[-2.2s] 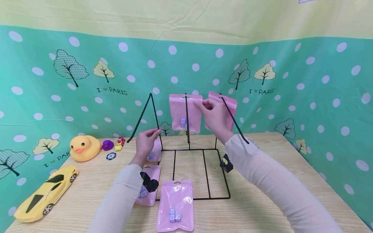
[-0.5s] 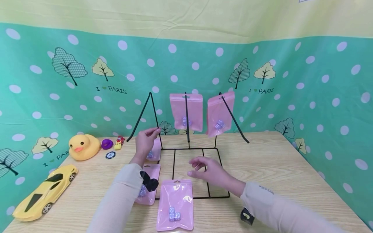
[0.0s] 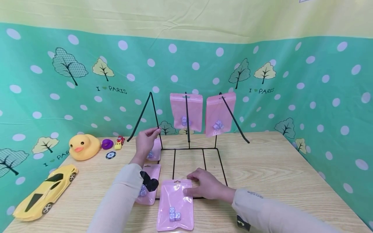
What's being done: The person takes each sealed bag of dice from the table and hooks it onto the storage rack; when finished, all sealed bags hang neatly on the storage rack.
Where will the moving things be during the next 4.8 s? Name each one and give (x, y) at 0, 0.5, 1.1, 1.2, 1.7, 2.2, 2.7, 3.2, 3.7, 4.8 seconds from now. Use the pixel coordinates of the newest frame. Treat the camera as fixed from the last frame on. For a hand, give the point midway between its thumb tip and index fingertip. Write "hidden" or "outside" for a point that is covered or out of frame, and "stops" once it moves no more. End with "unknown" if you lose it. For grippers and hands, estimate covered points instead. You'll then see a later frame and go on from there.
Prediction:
pink sealed bag of dice: (175, 205) (177, 204) (175, 205) (175, 205) (176, 202) (184, 196) (190, 183) (191, 176) (189, 167) (187, 162)
right hand: (183, 187) (184, 190) (184, 190) (185, 189) (186, 187) (192, 180) (197, 170) (200, 161) (202, 153) (200, 146)

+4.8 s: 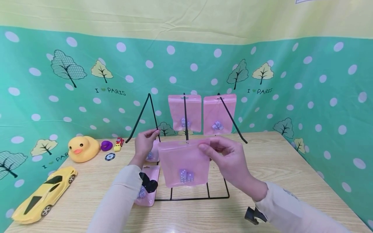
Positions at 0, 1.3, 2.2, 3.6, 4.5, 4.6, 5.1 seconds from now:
pink sealed bag of dice: (185, 163) (186, 137) (185, 119) (185, 116) stops
right hand: (199, 147) (196, 126) (194, 111) (194, 105) (199, 117) (199, 121) (207, 145)

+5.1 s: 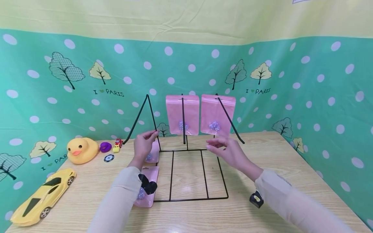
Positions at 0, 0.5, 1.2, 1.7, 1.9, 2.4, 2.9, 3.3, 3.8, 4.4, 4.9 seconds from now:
left hand: (154, 132) (154, 132) (154, 132) (154, 133) (154, 133) (154, 133) (154, 133) (155, 133) (152, 134) (132, 149) (125, 168)
right hand: (205, 145) (214, 152) (213, 145) stops

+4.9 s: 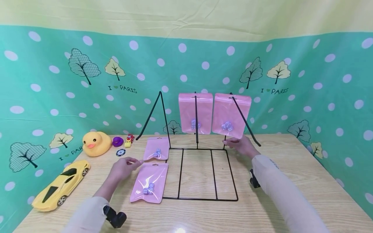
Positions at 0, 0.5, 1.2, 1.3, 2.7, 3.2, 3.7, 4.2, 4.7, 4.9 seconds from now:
pink sealed bag of dice: (150, 183) (150, 183) (150, 183) (150, 183) (153, 173) (146, 172) (140, 177) (141, 170) (142, 165) (146, 161)
left hand: (136, 163) (140, 172) (140, 172) (141, 173) (141, 158) (129, 158) (121, 156) (123, 147) (126, 144) (128, 140)

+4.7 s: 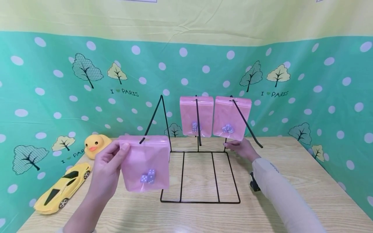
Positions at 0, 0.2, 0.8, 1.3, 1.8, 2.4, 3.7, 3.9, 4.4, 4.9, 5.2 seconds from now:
pink sealed bag of dice: (145, 163) (148, 159) (152, 149) (153, 141) (154, 134) (158, 125) (160, 117) stops
left hand: (128, 145) (130, 142) (135, 135) (136, 127) (138, 121) (143, 112) (146, 103) (147, 103) (146, 105) (134, 119) (137, 133)

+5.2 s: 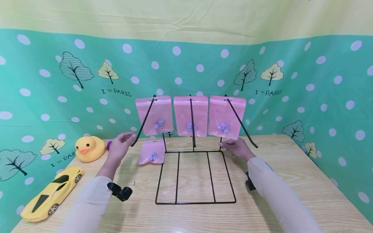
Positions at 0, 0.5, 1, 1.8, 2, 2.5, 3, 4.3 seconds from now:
pink sealed bag of dice: (152, 153) (152, 153) (153, 152) (154, 151) (155, 152) (153, 156) (148, 162) (124, 184)
left hand: (130, 134) (135, 148) (139, 150) (139, 147) (139, 147) (138, 151) (135, 158) (122, 169)

